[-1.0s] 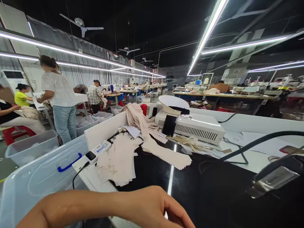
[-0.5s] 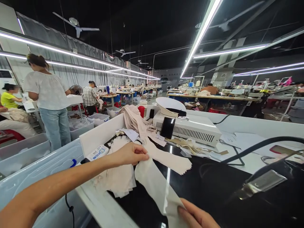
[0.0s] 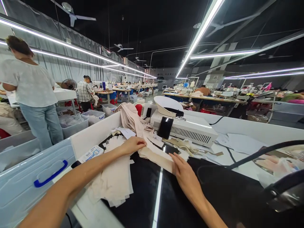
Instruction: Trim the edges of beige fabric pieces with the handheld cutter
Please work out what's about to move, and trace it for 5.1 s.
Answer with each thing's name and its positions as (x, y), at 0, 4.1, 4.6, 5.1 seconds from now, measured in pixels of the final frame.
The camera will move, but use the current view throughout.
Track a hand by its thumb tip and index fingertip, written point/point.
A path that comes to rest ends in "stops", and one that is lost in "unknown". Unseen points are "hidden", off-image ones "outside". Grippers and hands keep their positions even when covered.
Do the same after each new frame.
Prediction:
beige fabric piece: (156, 155) (163, 160) stops
beige fabric piece: hidden (157, 226) outside outside
left hand: (149, 146)/(147, 146) (135, 220)/(138, 226) outside outside

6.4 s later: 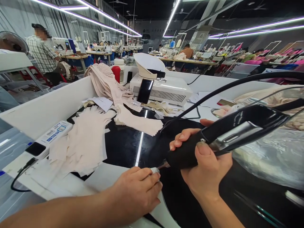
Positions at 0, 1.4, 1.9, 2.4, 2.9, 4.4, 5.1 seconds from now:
black handheld cutter: (226, 134) (225, 136) (231, 136) (223, 137) (221, 136) (263, 153) outside
beige fabric piece: (157, 208) (154, 208) (154, 207) (155, 208) (155, 208) (145, 181) (120, 165)
left hand: (163, 195)/(159, 183) (157, 191)/(155, 179) (158, 191)/(155, 178) (159, 190)/(155, 178) (159, 190)/(156, 178) (145, 172)/(147, 165) (158, 204)/(158, 192)
right hand: (193, 136)/(200, 123) (189, 136)/(195, 126) (194, 135)/(200, 125) (188, 135)/(195, 126) (185, 135)/(194, 126) (215, 148)/(216, 133) (246, 182)/(238, 157)

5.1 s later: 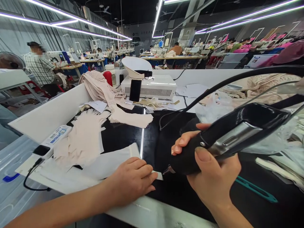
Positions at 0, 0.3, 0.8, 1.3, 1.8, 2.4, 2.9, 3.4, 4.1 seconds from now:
black handheld cutter: (227, 138) (222, 137) (218, 138) (232, 144) (226, 147) (221, 148) (211, 142) (206, 135) (210, 140)
beige fabric piece: (119, 158) (119, 157) (119, 157) (119, 157) (118, 156) (122, 153) (122, 152) (123, 155) (123, 154)
left hand: (154, 187)/(153, 176) (155, 187)/(154, 175) (155, 187)/(155, 175) (156, 185)/(155, 175) (149, 179)/(150, 175) (142, 169)/(145, 170) (142, 168)/(144, 172) (147, 174)/(148, 176) (144, 173)/(147, 175)
right hand: (190, 140)/(195, 128) (189, 139)/(194, 127) (186, 141)/(191, 129) (193, 144)/(196, 132) (190, 148)/(195, 134) (187, 149)/(193, 135) (183, 140)/(190, 130) (172, 137)/(181, 127) (178, 139)/(188, 130)

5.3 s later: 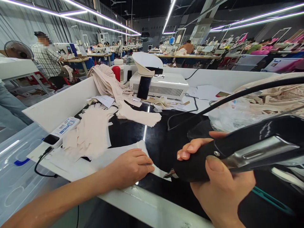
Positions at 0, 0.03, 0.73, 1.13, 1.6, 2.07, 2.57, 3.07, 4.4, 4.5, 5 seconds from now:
black handheld cutter: (243, 152) (243, 151) (244, 136) (226, 137) (217, 133) (213, 134) (218, 133) (211, 133) (201, 128) (202, 128) (220, 142)
beige fabric piece: (128, 149) (128, 150) (138, 161) (139, 179) (138, 175) (137, 176) (137, 175) (137, 176) (149, 165) (143, 172) (140, 171)
left hand: (149, 169)/(152, 171) (149, 169)/(152, 171) (133, 160)/(135, 164) (144, 161)/(144, 163) (153, 171)/(155, 161) (152, 170)/(156, 160) (151, 169)/(157, 162) (151, 169)/(157, 162) (143, 166)/(139, 169) (140, 166)/(143, 168) (138, 153)/(150, 153)
right hand: (199, 147)/(206, 136) (201, 147)/(208, 136) (208, 133)/(214, 124) (199, 132)/(206, 125) (192, 128)/(195, 122) (186, 128)/(194, 123) (189, 127)/(195, 122) (183, 128)/(193, 124) (171, 132)/(185, 121) (171, 134)/(183, 120) (184, 143)/(191, 131)

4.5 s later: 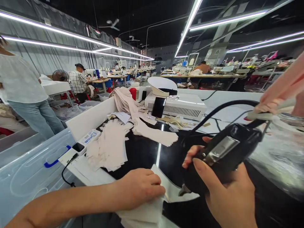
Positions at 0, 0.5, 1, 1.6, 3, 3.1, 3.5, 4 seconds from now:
black handheld cutter: (222, 154) (241, 170) (251, 183) (226, 149) (235, 154) (237, 155) (233, 159) (229, 160)
beige fabric piece: (159, 198) (156, 196) (157, 201) (159, 202) (156, 206) (155, 204) (157, 207) (156, 208)
left hand: (156, 191)/(158, 192) (153, 174)/(166, 176) (155, 179)/(162, 182) (156, 183)/(163, 183) (158, 185)/(162, 187) (159, 185)/(162, 187) (164, 195)/(164, 197) (157, 195)/(167, 200)
right hand: (188, 156)/(201, 143) (202, 165)/(209, 155) (209, 172)/(219, 163) (189, 143)/(205, 141) (193, 148)/(208, 146) (193, 149)/(209, 146) (193, 151)/(208, 148) (191, 154)/(204, 149)

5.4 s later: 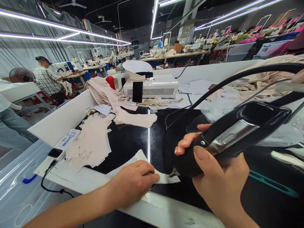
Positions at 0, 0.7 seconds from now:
beige fabric piece: (142, 163) (148, 174)
left hand: (150, 178)/(156, 182) (154, 184)/(164, 184)
right hand: (192, 141)/(195, 129) (180, 139)/(192, 130)

